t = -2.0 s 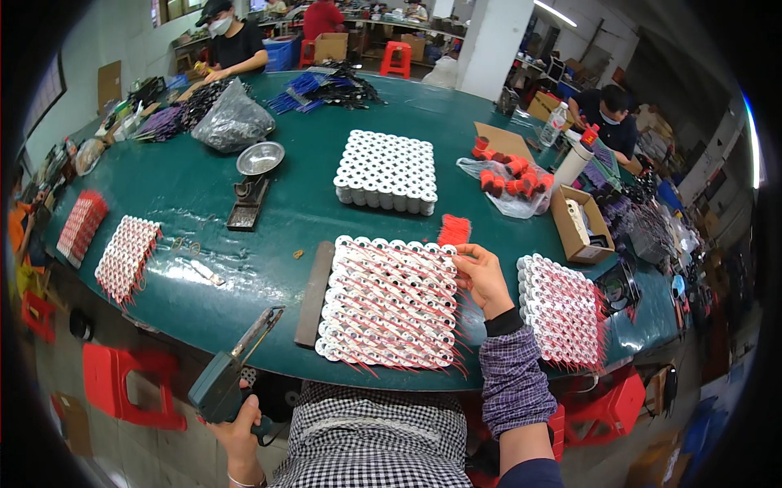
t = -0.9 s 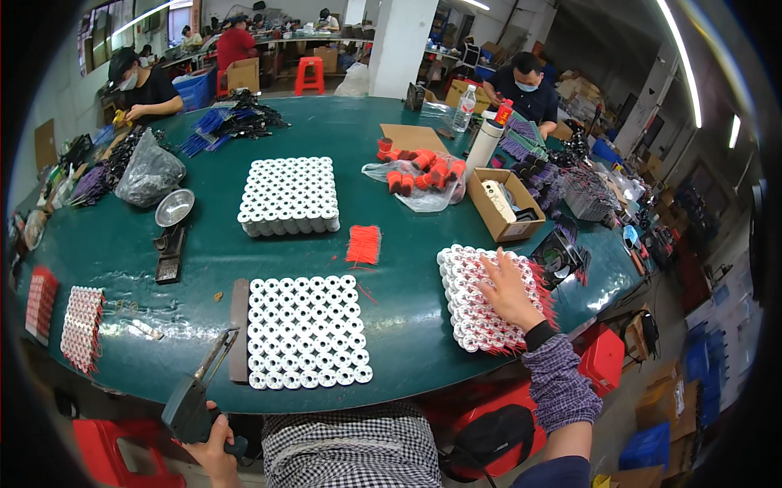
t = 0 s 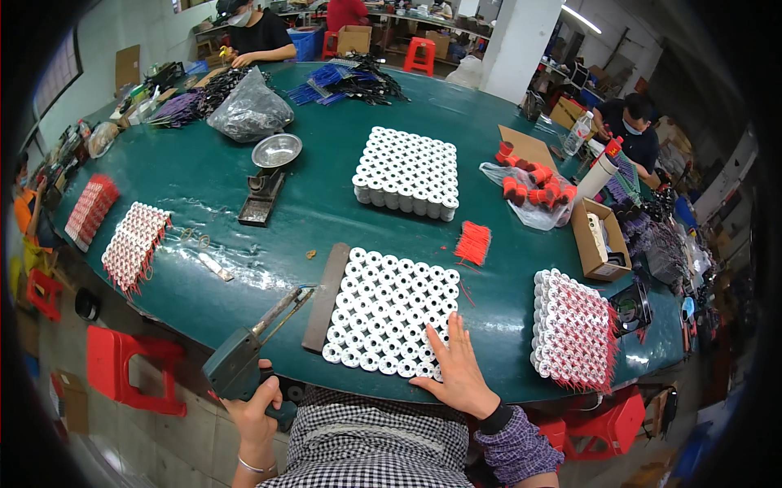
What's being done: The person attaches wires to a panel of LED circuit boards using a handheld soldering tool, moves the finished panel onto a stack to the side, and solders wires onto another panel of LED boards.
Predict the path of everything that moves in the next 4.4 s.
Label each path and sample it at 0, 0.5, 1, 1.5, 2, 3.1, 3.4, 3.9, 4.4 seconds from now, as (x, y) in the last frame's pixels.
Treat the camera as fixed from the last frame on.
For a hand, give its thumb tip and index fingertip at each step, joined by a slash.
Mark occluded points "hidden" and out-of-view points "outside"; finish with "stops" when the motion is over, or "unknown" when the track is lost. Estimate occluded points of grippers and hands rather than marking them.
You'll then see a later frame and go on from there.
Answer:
dark green soldering gun: (241, 359) (281, 344) (275, 348) (265, 336) (268, 329) (306, 341) (313, 350) (315, 359) (309, 373)
small bunch of red wires: hidden hidden hidden (466, 252) (463, 254) (487, 253) (490, 271) (486, 292) hidden
left hand: (271, 380)/(247, 352) (312, 373)/(286, 337) (306, 371)/(284, 342) (295, 361)/(272, 333) (301, 354)/(292, 334) (328, 371)/(315, 344) (338, 373)/(328, 353) (340, 388)/(328, 363) (338, 399)/(326, 375)
right hand: (413, 380)/(431, 326) (407, 380)/(427, 328) (465, 301)/(469, 295) (469, 260)/(468, 254) (461, 260)/(461, 263) (490, 256)/(491, 251) (493, 277)/(492, 271) (494, 294)/(494, 291) (491, 322)/(490, 322)

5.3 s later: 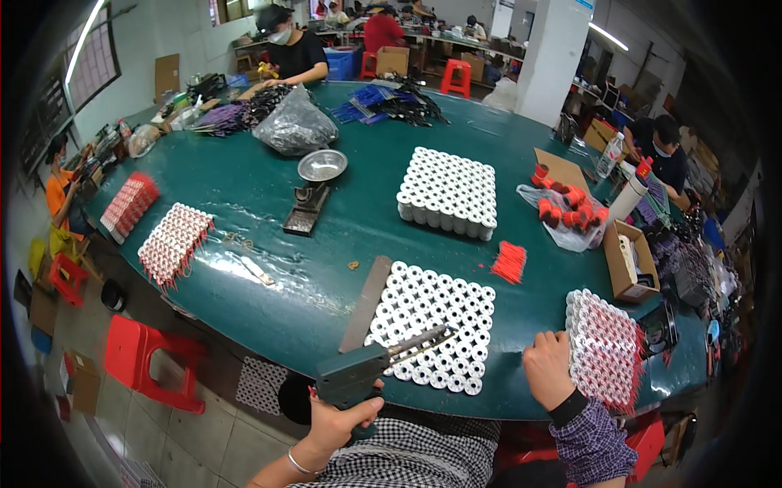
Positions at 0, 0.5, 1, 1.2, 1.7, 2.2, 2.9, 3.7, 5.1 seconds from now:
dark green soldering gun: (358, 372) (365, 372) (357, 378) (364, 387) (391, 416) (399, 420) (375, 422) (388, 427) (391, 414)
small bunch of red wires: hidden hidden (492, 367) (478, 380) (474, 388) (472, 388) (473, 390) (466, 392) (470, 376)
left hand: (381, 398)/(376, 380) (386, 398)/(381, 376) (378, 406)/(370, 376) (383, 415)/(378, 389) (396, 433)/(395, 416) (401, 435)/(397, 424) (384, 441)/(383, 425) (392, 440)/(389, 427) (395, 428)/(394, 414)
right hand: (532, 361)/(532, 361) (532, 361)/(533, 360) (500, 373)/(500, 370) (485, 387)/(484, 380) (485, 398)/(482, 385) (482, 401)/(481, 386) (485, 399)/(482, 386) (479, 401)/(476, 388) (480, 386)/(478, 373)

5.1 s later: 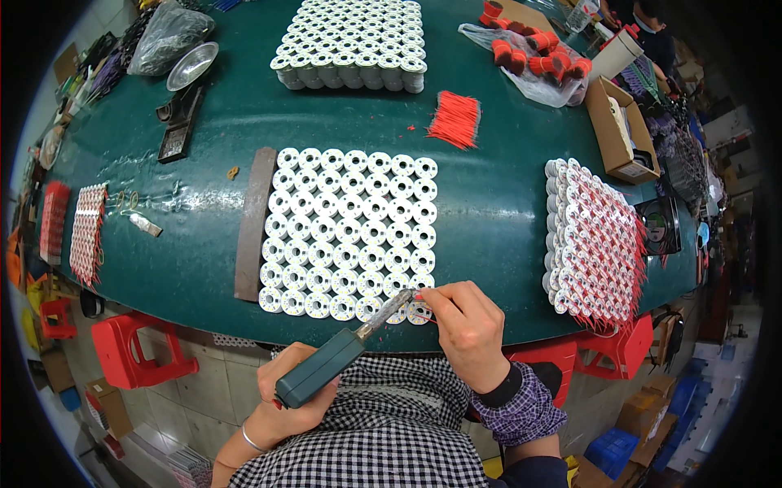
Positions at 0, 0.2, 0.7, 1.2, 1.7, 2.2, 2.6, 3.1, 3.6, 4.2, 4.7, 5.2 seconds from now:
dark green soldering gun: (325, 364) (320, 366) (315, 362) (323, 358) (329, 356) (308, 364) (314, 347) (321, 346) (323, 347) (315, 347) (324, 348) (315, 349)
small bunch of red wires: (419, 296) (419, 295) (428, 292) (427, 289) (426, 291) (427, 291) (425, 272) stops
left hand: (334, 380)/(327, 366) (333, 379)/(327, 367) (331, 378)/(327, 360) (339, 371)/(334, 356) (341, 373)/(335, 361) (327, 377)/(321, 359) (333, 363)/(326, 340) (338, 359)/(333, 341) (336, 359)/(330, 346) (332, 360)/(325, 341) (337, 360)/(331, 345) (333, 359)/(325, 347)
right hand: (436, 308)/(430, 292) (436, 307)/(430, 291) (445, 303)/(441, 285) (441, 300)/(437, 286) (443, 301)/(436, 285) (445, 301)/(438, 284) (439, 282)/(435, 270) (435, 284)/(430, 270) (436, 285)/(429, 269) (439, 285)/(433, 271) (444, 283)/(435, 272) (445, 281)/(435, 272)

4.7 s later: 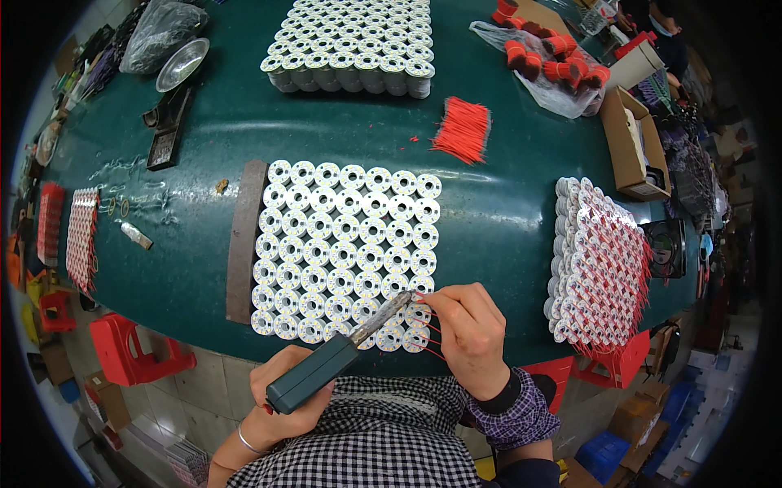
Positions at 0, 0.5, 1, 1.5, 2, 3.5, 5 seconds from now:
dark green soldering gun: (318, 370) (308, 371) (316, 371) (315, 370) (318, 370) (325, 363) (324, 345)
small bunch of red wires: (420, 296) (419, 298) (420, 297) (421, 298) (420, 298) (427, 293) (422, 270)
left hand: (330, 381)/(325, 368) (327, 380)/(319, 369) (329, 382)/(322, 369) (330, 383)/(323, 374) (332, 383)/(326, 372) (337, 377)/(333, 364) (335, 362)/(332, 345)
right hand: (443, 307)/(433, 297) (443, 305)/(433, 297) (440, 313)/(434, 296) (442, 311)/(436, 294) (441, 305)/(435, 298) (448, 302)/(445, 289) (441, 286)/(436, 271)

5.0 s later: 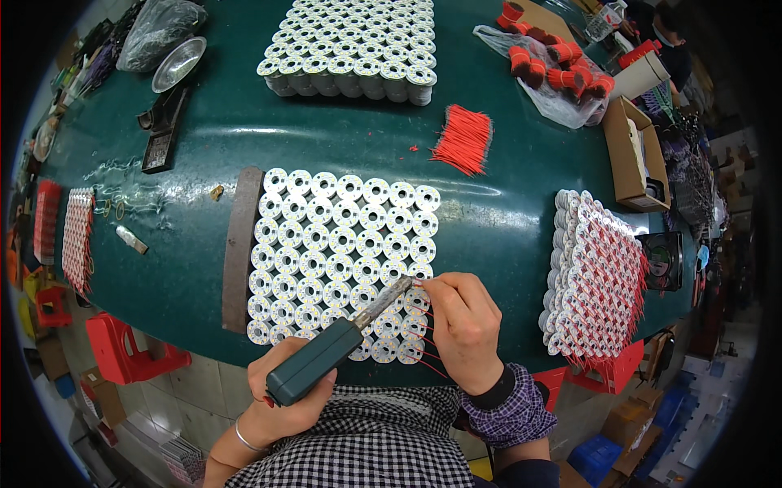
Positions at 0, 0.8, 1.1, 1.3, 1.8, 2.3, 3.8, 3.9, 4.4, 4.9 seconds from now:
dark green soldering gun: (320, 356) (308, 357) (322, 349) (329, 347) (305, 359) (311, 336) (226, 263) (217, 263) (231, 253) (215, 238)
small bunch of red wires: (419, 283) (427, 279) (428, 277) (428, 278) (426, 268) (424, 259) hidden hidden hidden hidden
left hand: (331, 372)/(328, 356) (327, 375)/(321, 352) (334, 369)/(331, 346) (339, 366)/(335, 349) (325, 377)/(322, 358) (326, 357)/(321, 333) (273, 316)/(246, 256) (264, 312)/(238, 257) (270, 294)/(247, 249) (257, 287)/(240, 231)

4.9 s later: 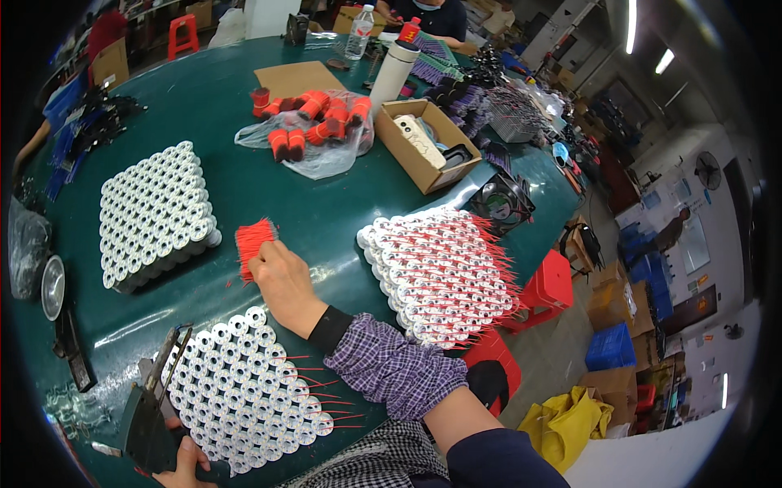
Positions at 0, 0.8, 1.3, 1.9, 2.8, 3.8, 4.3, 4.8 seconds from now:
dark green soldering gun: (149, 421) (143, 412) (143, 414) (145, 435) (168, 443) (161, 424) (166, 418) (178, 421)
left hand: (191, 438)/(159, 409) (180, 433)/(184, 434) (185, 435)/(172, 427) (187, 449)/(166, 429) (202, 457)/(173, 434) (201, 443)/(190, 431) (204, 433)/(194, 423) (214, 437)/(189, 415)
right hand: (260, 271)/(257, 270) (254, 265)/(250, 260) (257, 271)/(253, 271) (303, 301)/(303, 304) (318, 308)/(319, 308) (312, 311)/(316, 310) (312, 320)/(312, 316) (322, 327)/(326, 326)

